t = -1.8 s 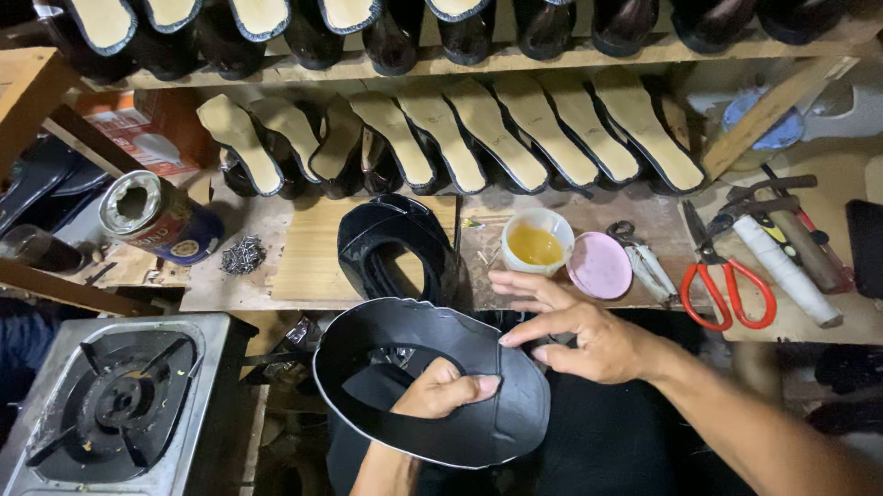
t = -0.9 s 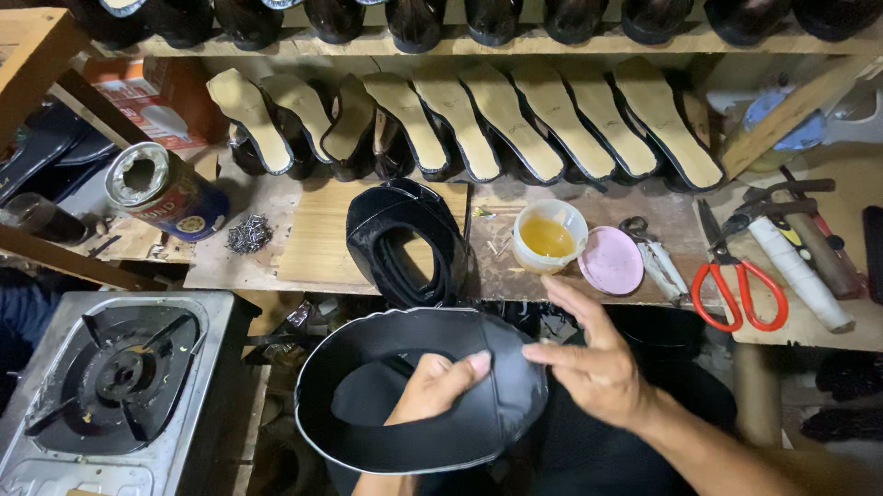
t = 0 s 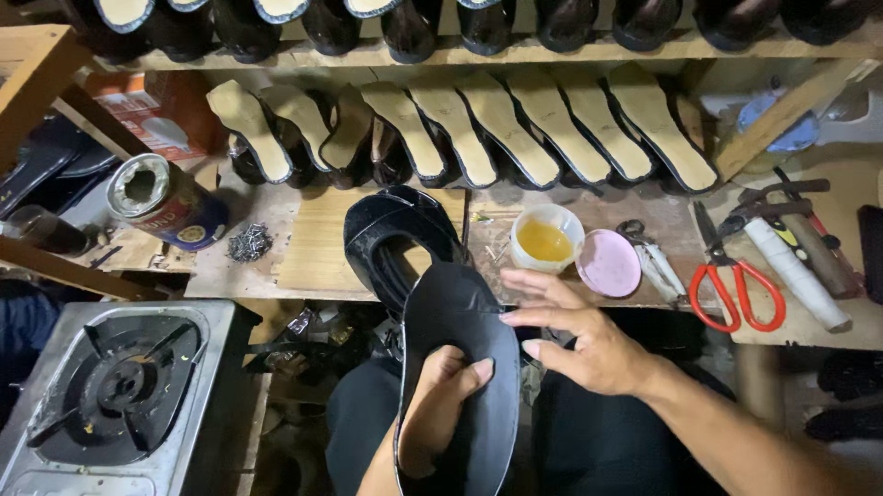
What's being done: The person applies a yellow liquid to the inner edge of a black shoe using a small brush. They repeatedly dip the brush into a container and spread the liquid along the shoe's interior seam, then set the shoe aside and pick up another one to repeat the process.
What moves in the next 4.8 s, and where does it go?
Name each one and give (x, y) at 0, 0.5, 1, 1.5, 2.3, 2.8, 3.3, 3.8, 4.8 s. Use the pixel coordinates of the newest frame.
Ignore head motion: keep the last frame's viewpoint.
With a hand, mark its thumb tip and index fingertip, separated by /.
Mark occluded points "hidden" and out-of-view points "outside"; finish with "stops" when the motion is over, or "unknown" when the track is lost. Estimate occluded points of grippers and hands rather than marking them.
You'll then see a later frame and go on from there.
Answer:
black shoe upper: (458, 382) (468, 373) (464, 357) (474, 339) (540, 283) (758, 354) outside hidden hidden
left hand: (491, 362)/(482, 374) (490, 340)/(491, 349) (496, 347)/(511, 347) (484, 328)/(499, 325) (487, 280)/(484, 252) (455, 294)/(441, 267) (451, 300)/(438, 273) (442, 300)/(431, 274) (472, 278)/(457, 255)
right hand: (535, 350)/(509, 323) (533, 388)/(519, 352) (542, 366)/(520, 350) (550, 428)/(536, 419) (609, 379)/(664, 320) (794, 482)/outside outside (724, 334)/(730, 332) (635, 363)/(643, 337)

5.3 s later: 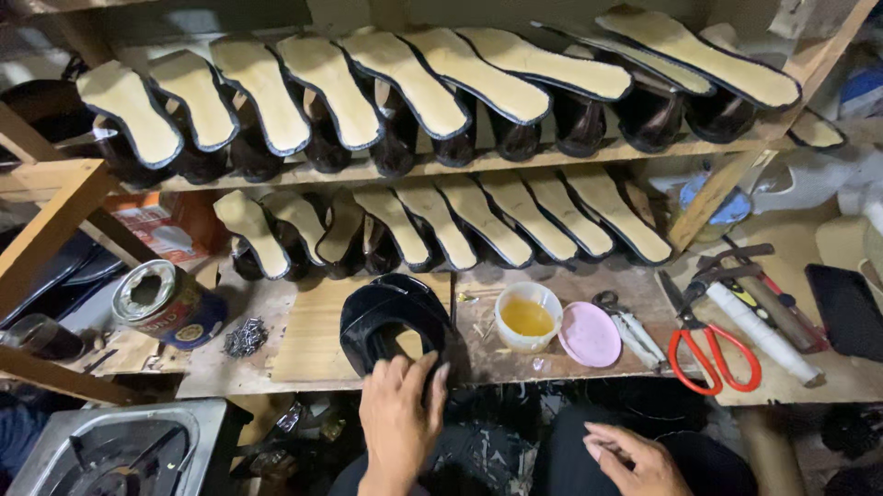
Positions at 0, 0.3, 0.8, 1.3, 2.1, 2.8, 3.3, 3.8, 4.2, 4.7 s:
black shoe upper: (395, 328) (395, 328) (395, 328) (395, 328) (395, 328) (352, 409) (432, 453) (488, 456) stops
left hand: (446, 375)/(434, 354) (451, 399)/(432, 369) (440, 401)/(433, 391) (452, 423)/(436, 397) (450, 429)/(441, 399) (376, 454)/(365, 462) (458, 387)/(466, 389) (487, 383)/(496, 373) (488, 390)/(485, 373) (479, 364)/(489, 355)
right hand: (589, 444)/(583, 412) (565, 362)/(564, 335) (524, 353)/(525, 318) (521, 356)/(522, 313) (544, 349)/(538, 311) (549, 352)/(563, 343) (539, 399)/(527, 369) (545, 387)/(515, 375) (551, 386)/(529, 388) (534, 403)/(518, 370)

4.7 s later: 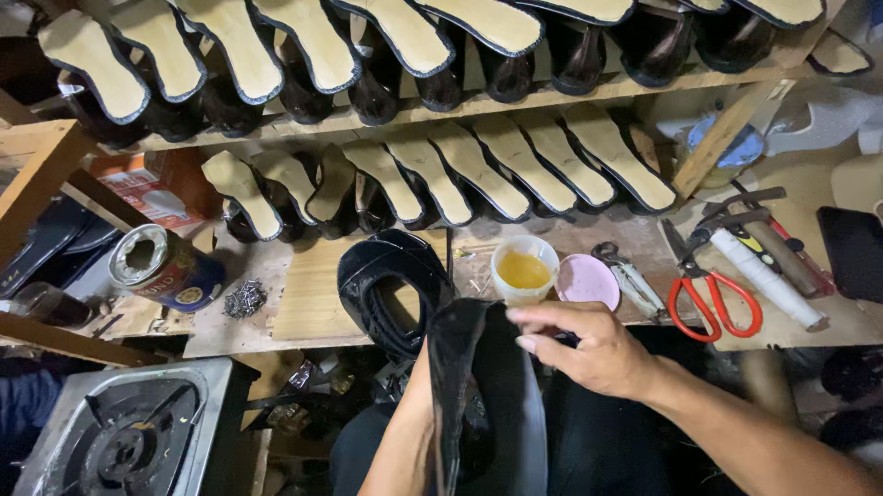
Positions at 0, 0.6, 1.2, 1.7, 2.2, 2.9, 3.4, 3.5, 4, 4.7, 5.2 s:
black shoe upper: (486, 402) (471, 396) (457, 380) (448, 385) (468, 382) (430, 360) (416, 385) (414, 386) (422, 381) (408, 386) (414, 393)
left hand: (474, 313)/(484, 305) (467, 311)/(477, 312) (483, 358)/(488, 365) (472, 364)/(482, 363) (493, 369)/(512, 353) (458, 331)/(471, 319) (473, 376)/(481, 394) (472, 376)/(478, 396) (479, 376)/(495, 378) (460, 337)/(476, 368) (468, 335)/(483, 368)
right hand: (528, 349)/(512, 317) (543, 350)/(513, 345) (510, 293)/(508, 263) (527, 313)/(543, 310) (538, 352)/(511, 343) (543, 351)/(518, 354) (507, 311)/(510, 269) (510, 318)/(514, 274) (541, 351)/(512, 342) (535, 380)/(511, 373) (542, 346)/(527, 306)

